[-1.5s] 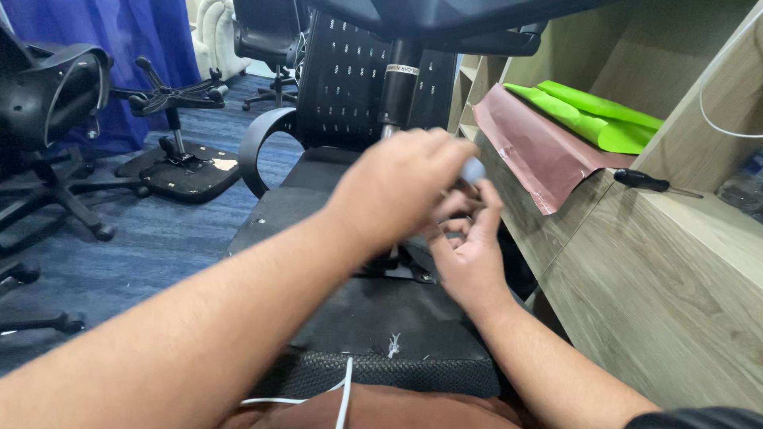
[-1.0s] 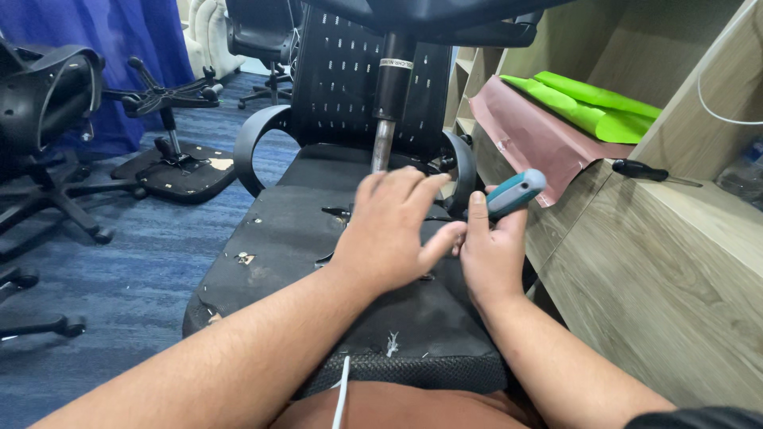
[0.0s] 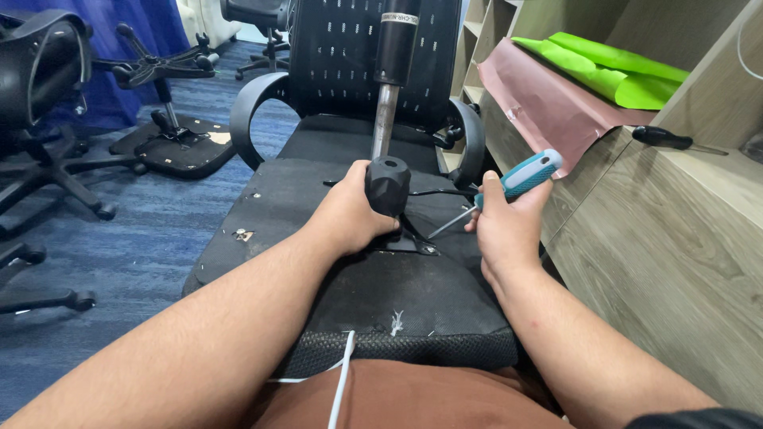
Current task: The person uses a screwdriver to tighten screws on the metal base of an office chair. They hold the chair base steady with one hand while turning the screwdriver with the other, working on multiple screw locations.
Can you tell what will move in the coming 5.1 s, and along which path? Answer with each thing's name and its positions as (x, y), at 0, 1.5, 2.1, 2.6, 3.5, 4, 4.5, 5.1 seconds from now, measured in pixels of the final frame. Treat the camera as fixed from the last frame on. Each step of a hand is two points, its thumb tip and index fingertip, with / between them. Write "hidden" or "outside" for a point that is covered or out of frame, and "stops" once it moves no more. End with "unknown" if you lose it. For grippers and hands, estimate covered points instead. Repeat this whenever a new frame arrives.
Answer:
left hand: (396, 226)/(375, 170) (438, 215)/(451, 176) (457, 252)/(450, 189) (453, 251)/(439, 225) stops
right hand: (487, 173)/(522, 162) (512, 167)/(529, 160) (521, 165)/(536, 156) (515, 170)/(523, 181) (504, 165)/(525, 163) (514, 186)/(530, 171) (528, 185)/(529, 170) (508, 177)/(525, 177)

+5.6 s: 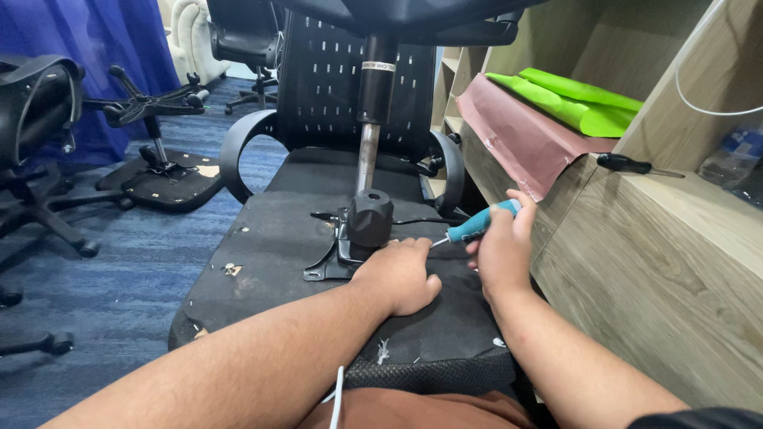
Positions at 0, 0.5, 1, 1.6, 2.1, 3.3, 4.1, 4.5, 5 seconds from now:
right hand: (496, 212)/(504, 196) (492, 201)/(499, 208) (475, 200)/(505, 187) (489, 214)/(507, 195) (490, 206)/(504, 203) (490, 215)/(503, 213) (503, 219)/(506, 197) (490, 211)/(507, 196) (495, 206)/(503, 202)

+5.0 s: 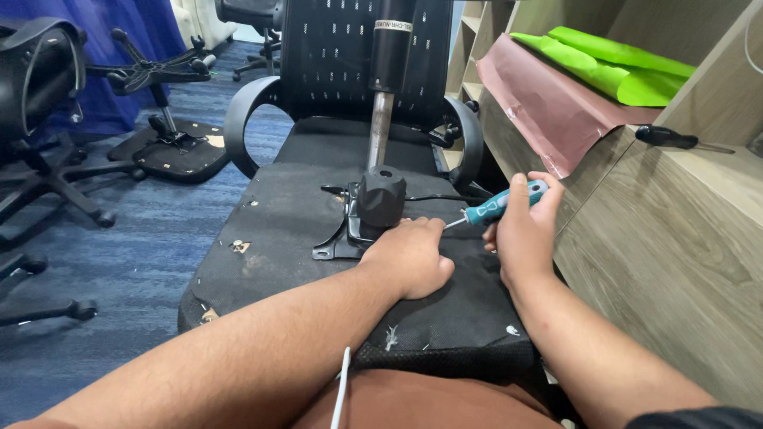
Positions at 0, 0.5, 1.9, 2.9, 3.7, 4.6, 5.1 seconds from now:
right hand: (518, 182)/(527, 178) (511, 176)/(532, 169) (529, 201)/(528, 180) (511, 175)/(525, 172) (521, 201)/(530, 181) (503, 176)/(531, 173) (510, 193)/(531, 184)

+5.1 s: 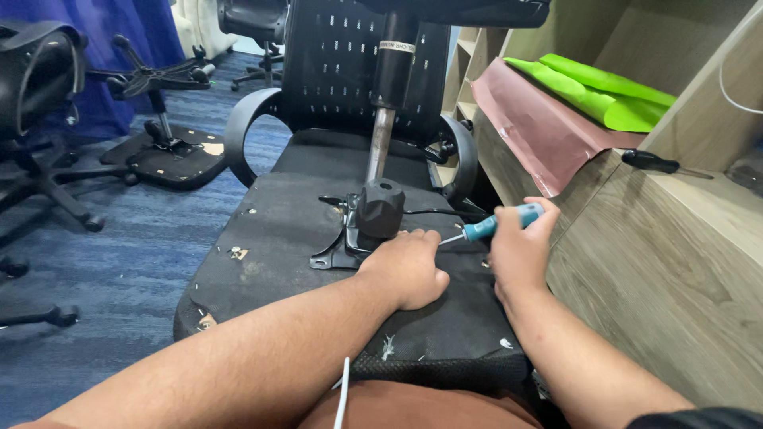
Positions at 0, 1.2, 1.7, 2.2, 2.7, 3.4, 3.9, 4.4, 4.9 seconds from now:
right hand: (505, 209)/(525, 201) (513, 216)/(525, 193) (520, 211)/(524, 201) (513, 202)/(523, 202) (504, 203)/(522, 199) (506, 209)/(523, 204) (503, 199)/(524, 188) (517, 224)/(525, 203) (523, 211)/(522, 200)

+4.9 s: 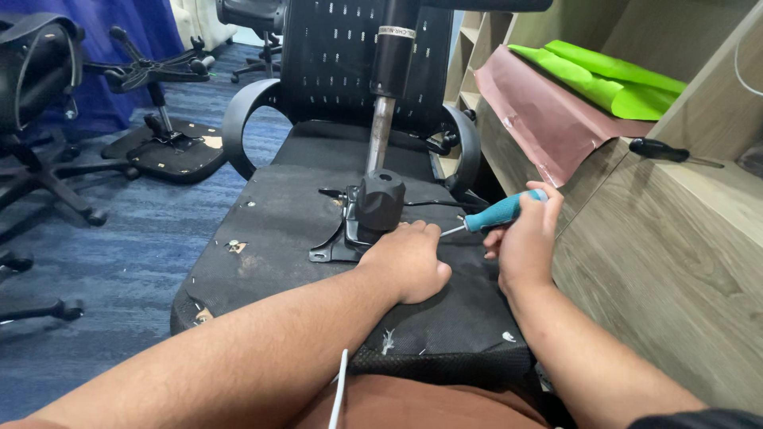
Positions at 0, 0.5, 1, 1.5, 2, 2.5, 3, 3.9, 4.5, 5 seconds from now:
right hand: (527, 199)/(526, 187) (512, 179)/(526, 179) (507, 182)/(526, 174) (515, 193)/(527, 188) (525, 209)/(528, 188) (519, 197)/(527, 192) (510, 182)/(529, 172) (522, 207)/(531, 185) (508, 184)/(527, 174) (517, 193)/(531, 179)

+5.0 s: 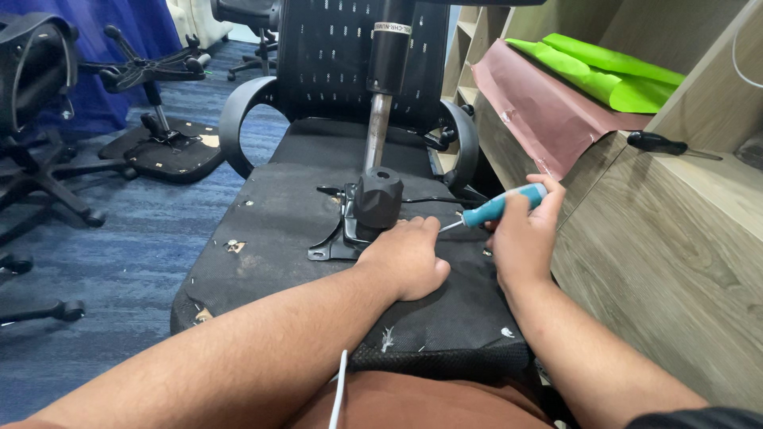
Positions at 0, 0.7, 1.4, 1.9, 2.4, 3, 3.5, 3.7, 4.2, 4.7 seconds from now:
right hand: (515, 191)/(529, 177) (520, 190)/(523, 190) (524, 200)/(529, 186) (521, 202)/(529, 179) (520, 198)/(528, 186) (521, 179)/(530, 173) (520, 198)/(528, 182) (521, 192)/(524, 191) (518, 171)/(525, 179) (508, 176)/(526, 174)

